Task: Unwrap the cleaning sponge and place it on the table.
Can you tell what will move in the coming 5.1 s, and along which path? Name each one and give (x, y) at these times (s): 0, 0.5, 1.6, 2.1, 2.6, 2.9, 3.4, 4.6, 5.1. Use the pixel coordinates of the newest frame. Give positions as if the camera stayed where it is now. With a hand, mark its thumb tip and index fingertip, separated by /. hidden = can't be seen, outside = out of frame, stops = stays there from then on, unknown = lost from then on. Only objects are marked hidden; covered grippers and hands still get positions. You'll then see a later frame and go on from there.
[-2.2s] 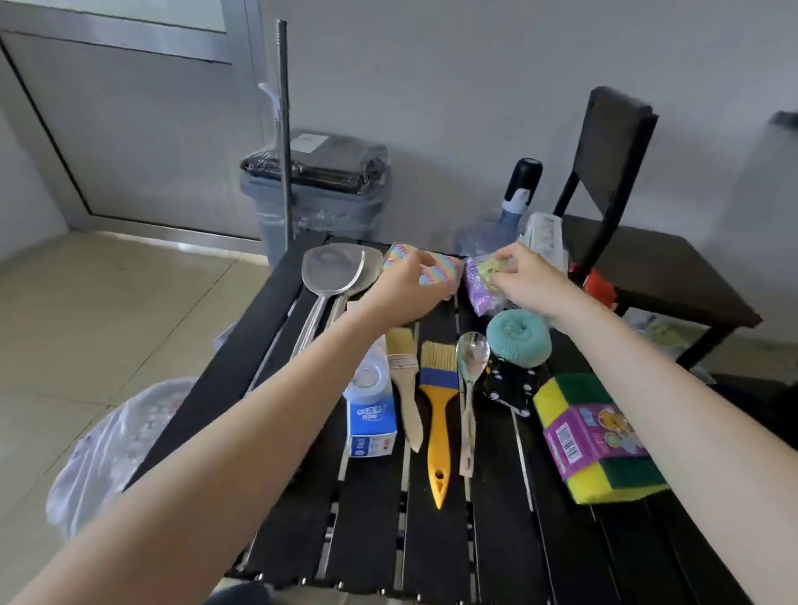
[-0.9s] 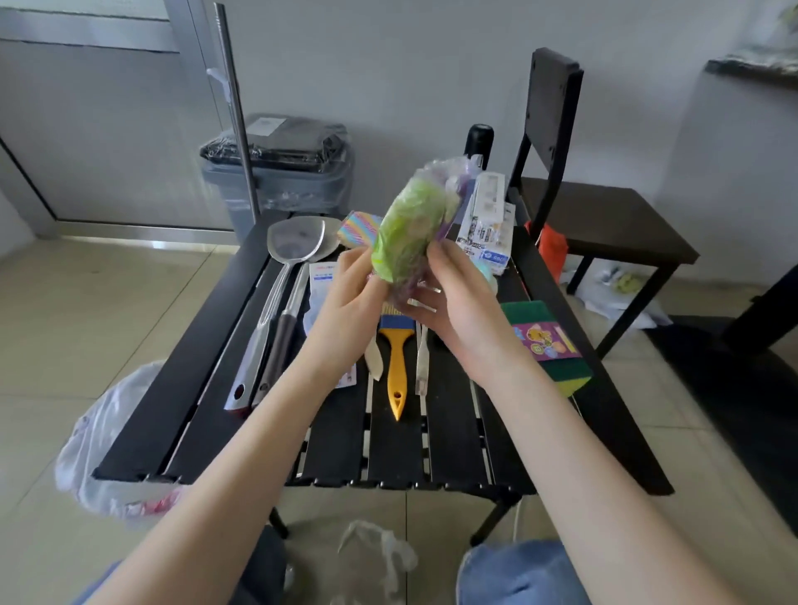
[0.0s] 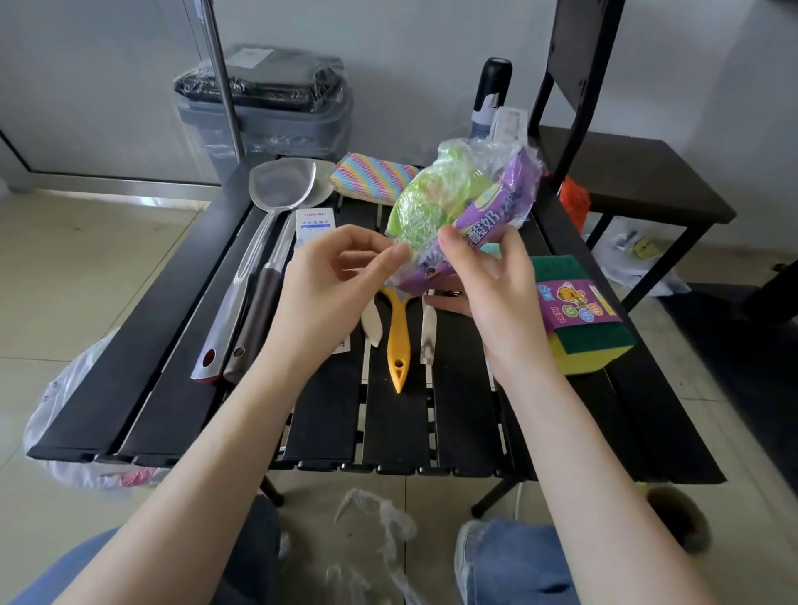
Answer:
plastic-wrapped purple and green packet bundle: (464, 210) (462, 218) (498, 223) (545, 195) (555, 183) (531, 176) (513, 191) (547, 218) (556, 207)
left hand: (408, 248)/(402, 250) (383, 251)/(371, 249) (412, 260)/(411, 248) (379, 245)/(395, 249) (403, 257)/(403, 277) (372, 236)/(374, 247) (372, 219)/(366, 234) (432, 275)/(433, 274) (447, 253)/(436, 264)
right hand: (441, 233)/(460, 218) (439, 231)/(459, 209) (518, 197)/(495, 207) (547, 193)/(539, 188) (526, 200)/(561, 183) (507, 201)/(518, 174) (500, 211)/(507, 186) (493, 215)/(513, 197) (490, 217)/(519, 195)

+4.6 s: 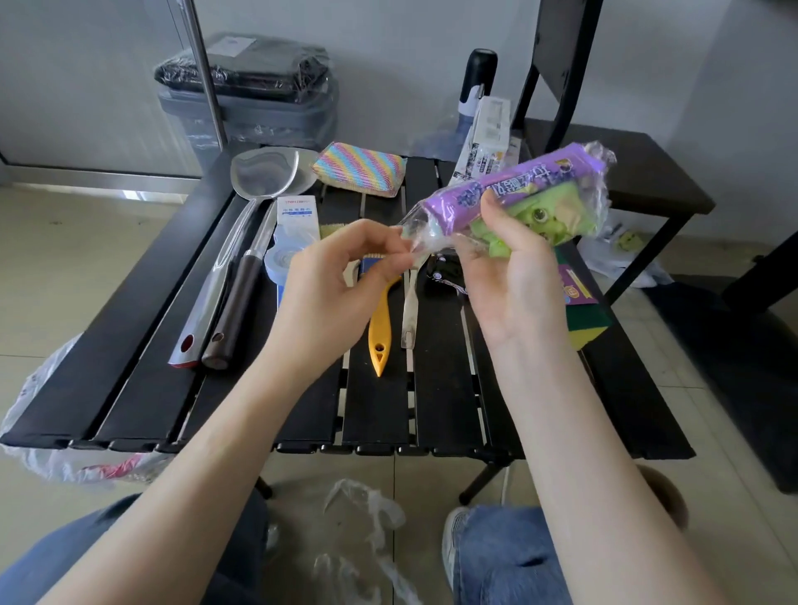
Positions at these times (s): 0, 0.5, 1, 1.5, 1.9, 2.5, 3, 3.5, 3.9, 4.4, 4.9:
plastic-wrapped purple and green packet bundle: (521, 200) (529, 188) (505, 178) (465, 195) (513, 210) (521, 202) (510, 195) (503, 203) (491, 213) (388, 234) (393, 245)
left hand: (408, 256)/(409, 255) (421, 232)/(411, 245) (399, 257)/(415, 221) (385, 224)/(392, 214) (428, 253)/(419, 231) (367, 208)/(381, 224) (348, 206)/(356, 219) (381, 214)/(386, 228) (408, 263)/(415, 242) (389, 244)/(397, 241) (356, 222)/(362, 232)
right hand: (469, 198)/(490, 181) (466, 199)/(497, 179) (446, 208)/(468, 178) (445, 200)/(443, 193) (468, 187)/(481, 176) (455, 195)/(499, 171) (443, 188)/(510, 179) (455, 168)/(512, 196) (449, 161)/(471, 215) (380, 243)/(397, 220) (422, 228)/(420, 231)

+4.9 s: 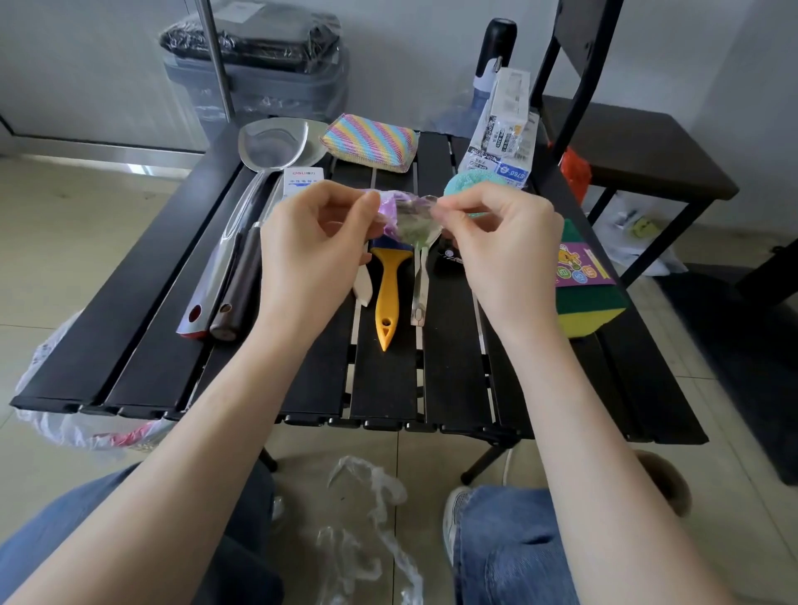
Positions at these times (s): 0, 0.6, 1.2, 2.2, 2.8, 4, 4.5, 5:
plastic-wrapped purple and green packet bundle: (407, 217) (428, 201) (437, 201) (443, 191) (447, 195) (457, 211) (442, 201) (444, 198)
left hand: (369, 191)/(375, 202) (367, 194)/(373, 209) (365, 183)/(373, 196) (376, 191)/(383, 205) (434, 217)/(400, 212) (417, 217)/(415, 207) (424, 216)/(414, 191) (388, 206)/(404, 182)
right hand: (437, 200)/(435, 203) (439, 236)/(423, 241) (416, 258)/(473, 193) (398, 244)/(447, 182) (414, 257)/(456, 175) (427, 207)/(470, 196) (411, 194)/(454, 188) (405, 201)/(464, 174)

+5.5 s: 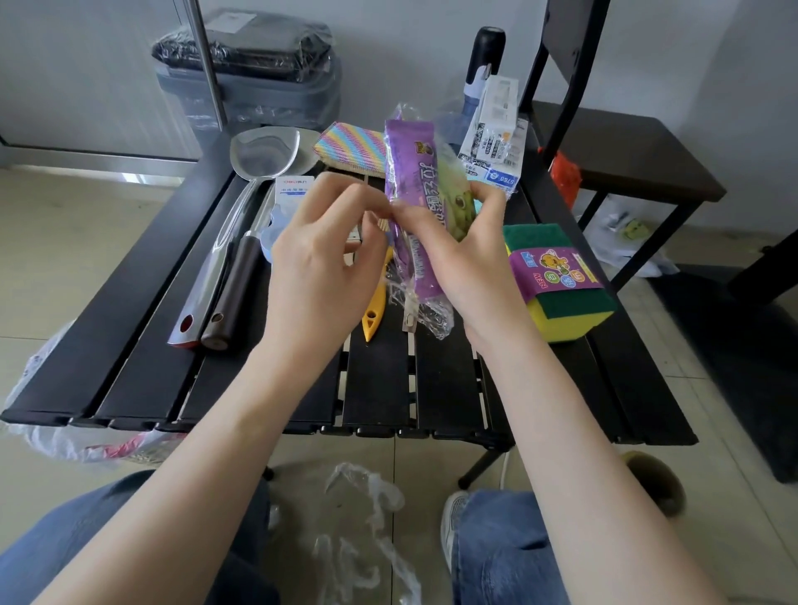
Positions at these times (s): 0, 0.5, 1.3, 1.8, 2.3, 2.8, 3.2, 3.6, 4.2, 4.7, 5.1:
plastic-wrapped purple and green packet bundle: (426, 206) (489, 207) (429, 215) (418, 211) (416, 205) (405, 208) (421, 230) (422, 229) (421, 218) (418, 214) (412, 206)
left hand: (363, 212)/(385, 210) (339, 188)/(371, 154) (403, 219)/(397, 216) (360, 200)/(373, 204) (381, 205)/(388, 221) (364, 202)/(359, 210) (376, 217)/(370, 206) (373, 221)/(379, 220) (382, 204)/(389, 217) (388, 205)/(380, 215) (384, 215)/(388, 221)
right hand: (391, 203)/(448, 181) (460, 191)/(505, 192) (418, 203)/(439, 191) (389, 213)/(431, 188) (395, 215)/(434, 171) (395, 191)/(421, 179) (374, 240)/(438, 191) (385, 253)/(444, 197) (389, 253)/(442, 171) (391, 260)/(437, 157) (389, 262)/(424, 151)

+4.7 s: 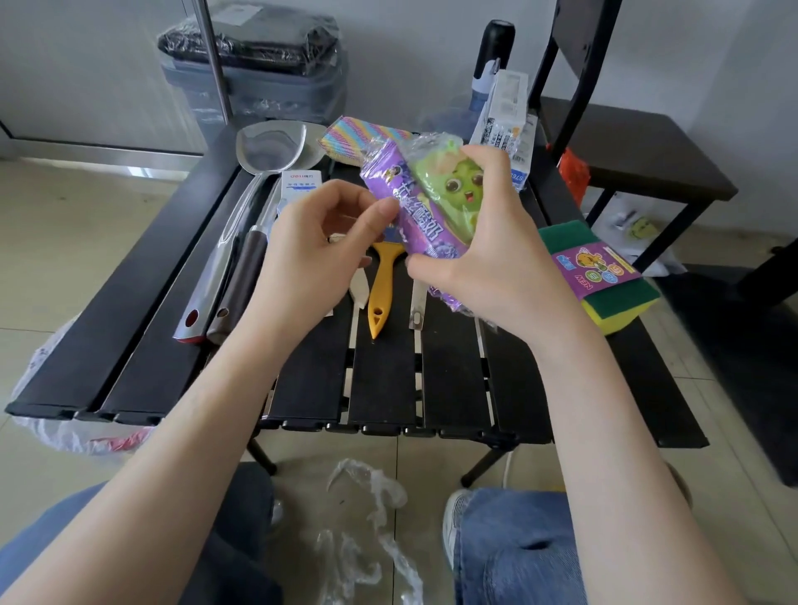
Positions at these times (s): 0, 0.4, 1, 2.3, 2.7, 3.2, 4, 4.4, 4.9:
plastic-wrapped purple and green packet bundle: (428, 210) (421, 202) (435, 204) (439, 232) (423, 252) (444, 225) (396, 225) (416, 212) (434, 186)
left hand: (398, 200)/(389, 210) (393, 210)/(397, 216) (350, 195)/(342, 184) (346, 204)/(367, 207) (383, 184)/(361, 202) (318, 184)/(315, 197) (310, 159)/(320, 171) (368, 166)/(358, 196) (369, 196)/(372, 219)
right hand: (400, 256)/(448, 152) (397, 258)/(435, 145) (422, 221)/(432, 183) (422, 186)/(399, 213) (394, 208)/(389, 221) (460, 179)/(418, 207) (398, 223)/(414, 200) (417, 217)/(425, 195) (437, 187)/(445, 166)

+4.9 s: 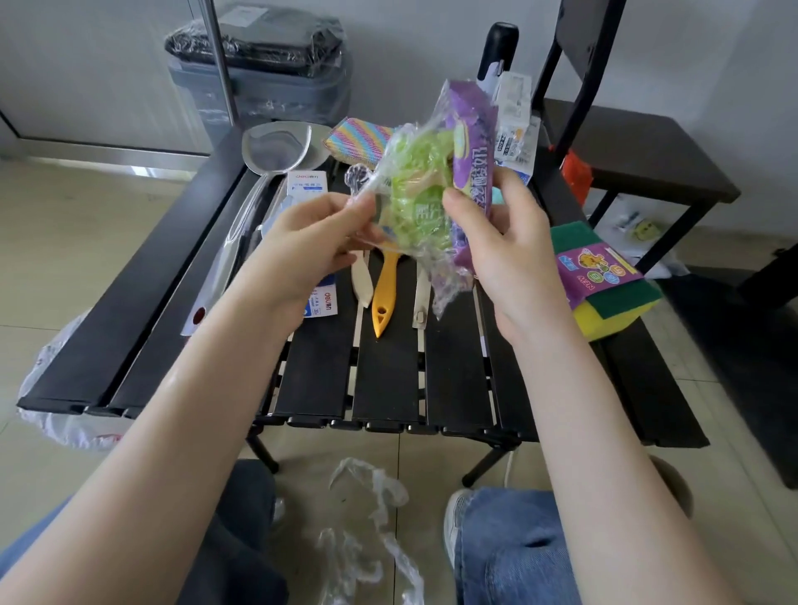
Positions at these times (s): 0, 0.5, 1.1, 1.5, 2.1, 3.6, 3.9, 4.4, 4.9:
plastic-wrapped purple and green packet bundle: (439, 187) (444, 200) (385, 245) (410, 257) (416, 253) (416, 265) (402, 269) (412, 293) (411, 294)
left hand: (375, 197)/(377, 219) (388, 175)/(388, 192) (357, 162)/(390, 194) (380, 174)/(403, 188) (340, 155)/(362, 196) (397, 191)/(392, 195) (352, 187)/(344, 157) (405, 215)/(401, 215) (368, 223)/(388, 190)
right hand: (442, 188)/(449, 168) (464, 192)/(462, 174) (439, 168)/(404, 195) (382, 216)/(363, 213) (398, 218)/(382, 218) (427, 206)/(409, 221) (409, 214)/(397, 229) (430, 211)/(446, 231) (419, 230)/(427, 249)

